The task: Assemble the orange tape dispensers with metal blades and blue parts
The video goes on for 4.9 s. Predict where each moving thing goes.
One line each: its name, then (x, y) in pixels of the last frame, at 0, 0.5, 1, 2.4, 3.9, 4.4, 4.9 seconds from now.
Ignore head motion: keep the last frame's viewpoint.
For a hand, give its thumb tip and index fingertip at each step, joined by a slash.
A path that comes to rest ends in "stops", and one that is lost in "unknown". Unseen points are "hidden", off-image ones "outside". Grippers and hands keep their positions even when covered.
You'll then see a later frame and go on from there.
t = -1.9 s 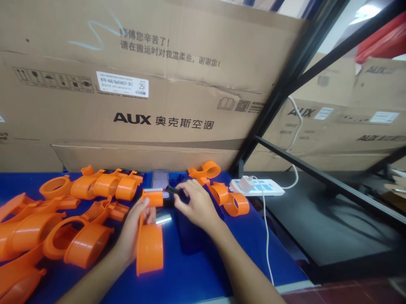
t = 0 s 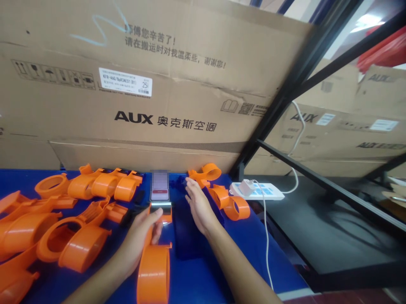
orange tape dispenser body: (154, 262) (154, 262) (154, 262) (153, 249) (163, 242) (157, 237) (155, 235)
black plastic blade guard: (161, 206) (161, 206) (161, 207) (153, 200) (158, 195) (160, 192) (160, 190)
left hand: (162, 208)/(160, 222) (163, 208)/(160, 222) (162, 208)/(160, 222) (155, 200)/(156, 211) (167, 201)/(164, 196) (167, 197)/(164, 189) (166, 195)/(159, 187)
right hand: (189, 182)/(185, 175) (171, 195)/(179, 187) (173, 194)/(176, 191) (172, 198)/(171, 188) (175, 196)/(174, 198) (173, 199)/(173, 194) (172, 199)/(177, 203)

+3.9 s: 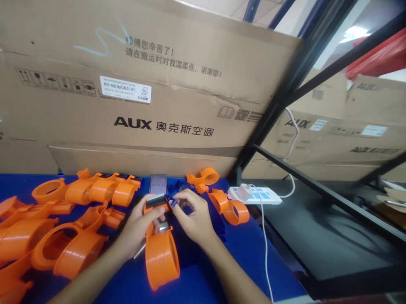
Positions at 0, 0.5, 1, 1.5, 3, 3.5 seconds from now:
orange tape dispenser body: (160, 248) (155, 243) (152, 241) (153, 243) (157, 258) (161, 249)
black plastic blade guard: (156, 200) (158, 196) (158, 195) (159, 197) (164, 207) (166, 202)
left hand: (165, 205)/(162, 201) (165, 202)/(162, 194) (165, 200)/(157, 192) (164, 202)/(159, 194) (172, 216)/(161, 188) (176, 224)/(174, 193)
right hand: (173, 201)/(172, 203) (171, 203)/(171, 199) (170, 204)/(175, 208) (169, 206)/(175, 212) (178, 208)/(175, 196) (173, 204)/(174, 192)

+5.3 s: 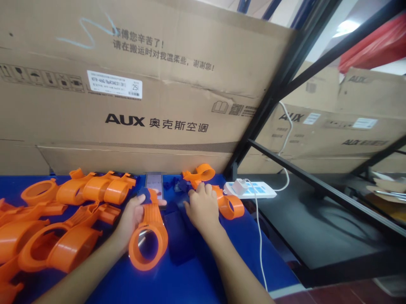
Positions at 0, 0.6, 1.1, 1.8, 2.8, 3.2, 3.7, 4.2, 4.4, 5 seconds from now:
orange tape dispenser body: (149, 235) (150, 234) (158, 239) (162, 236) (161, 226) (158, 232) (166, 205) (169, 205) (170, 205) (158, 203)
translucent blue cover plate: hidden (194, 207) (183, 200) (179, 202) (173, 198) (170, 204) (162, 188) (164, 187) (163, 188) (165, 196)
left hand: (146, 193)/(158, 191) (147, 193)/(158, 191) (149, 198)/(159, 190) (150, 198)/(159, 187) (145, 194)/(155, 185) (148, 198)/(153, 184) (145, 188)/(147, 182) (149, 191)/(149, 185) (149, 192)/(149, 185) (145, 201)/(141, 181)
right hand: (187, 198)/(192, 195) (185, 193)/(188, 194) (189, 182)/(189, 185) (179, 190)/(170, 181) (190, 180)/(175, 185) (173, 189)/(167, 192) (172, 195)/(172, 183) (172, 193)/(172, 184) (172, 194)/(172, 184) (167, 208)/(166, 183)

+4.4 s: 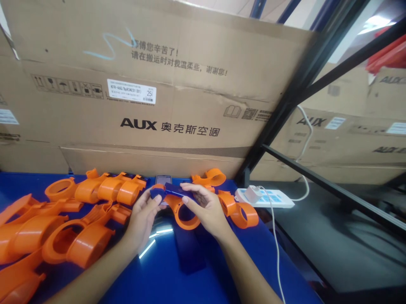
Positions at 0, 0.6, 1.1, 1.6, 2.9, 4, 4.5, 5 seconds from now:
orange tape dispenser body: (181, 209) (170, 207) (164, 195) (163, 194) (180, 216) (171, 208) (153, 232) (113, 263)
orange tape dispenser body: (91, 241) (91, 241) (91, 241) (91, 241) (91, 241) (97, 237) (94, 233) (75, 210)
black plastic blade guard: hidden hidden hidden hidden (168, 176) (156, 174) (139, 194) hidden
translucent blue cover plate: (174, 192) (177, 200) (171, 205) (170, 206) (176, 195) (163, 189) hidden hidden
left hand: (160, 194)/(159, 188) (157, 204)/(153, 183) (161, 197)/(152, 188) (160, 197)/(151, 189) (168, 205)/(159, 179) (105, 237)/(104, 220) (97, 233)/(102, 220) (72, 210)/(61, 201)
right hand: (183, 198)/(184, 188) (178, 212)/(178, 187) (175, 216)/(173, 194) (175, 216)/(174, 194) (183, 193)/(180, 209) (182, 196)/(170, 204) (166, 213)/(152, 233) (131, 240)/(101, 273)

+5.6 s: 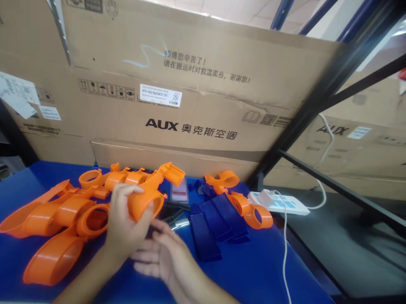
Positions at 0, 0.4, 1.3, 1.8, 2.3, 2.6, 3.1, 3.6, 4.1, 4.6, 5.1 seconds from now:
orange tape dispenser body: (133, 230) (125, 222) stops
orange tape dispenser body: (150, 196) (189, 199) (172, 203) (167, 212) (169, 214) (170, 214) (169, 215) (171, 220) (172, 220) (172, 219) (176, 222)
metal blade: hidden hidden (187, 217) (191, 206) (189, 211) (189, 208) (188, 212) (189, 213) (189, 214) (194, 206) (200, 192)
left hand: (147, 199)/(142, 191) (190, 213)/(188, 190) (169, 188)/(168, 188) (165, 186)/(165, 201) (166, 189)/(168, 204) (169, 190)/(170, 205) (169, 189)/(171, 202) (172, 190)/(171, 201) (172, 190)/(173, 201) (172, 191)/(173, 200) (177, 194)/(172, 187)
right hand: (154, 230)/(150, 221) (207, 178)/(200, 178) (188, 222)/(188, 223) (197, 201)/(194, 199) (190, 208)/(187, 203) (188, 212)/(185, 202) (191, 205)/(187, 202) (192, 204)/(189, 206) (194, 204)/(191, 207) (197, 200)/(194, 201) (204, 194)/(202, 188)

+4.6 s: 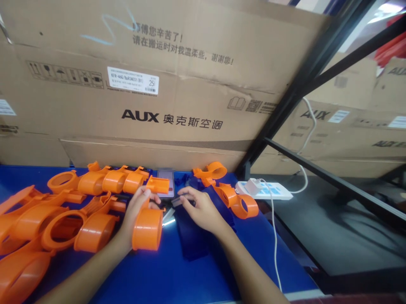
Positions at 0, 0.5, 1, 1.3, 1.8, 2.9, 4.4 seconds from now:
orange tape dispenser body: (148, 221) (154, 223) (159, 229) (158, 230) (157, 229) (158, 234) (158, 231)
metal blade: (178, 202) (183, 187) (186, 187) (184, 184) (184, 186) (182, 192) (176, 188)
left hand: (151, 189)/(154, 199) (157, 192)/(155, 184) (160, 194)/(156, 184) (162, 194)/(157, 185) (159, 193)/(155, 184) (164, 197)/(160, 187) (159, 194)/(153, 183)
right hand: (181, 196)/(178, 196) (187, 189)/(186, 183) (190, 185)/(190, 182) (189, 186)/(188, 183) (186, 188)/(186, 190) (184, 194)/(186, 196) (186, 192)/(180, 189)

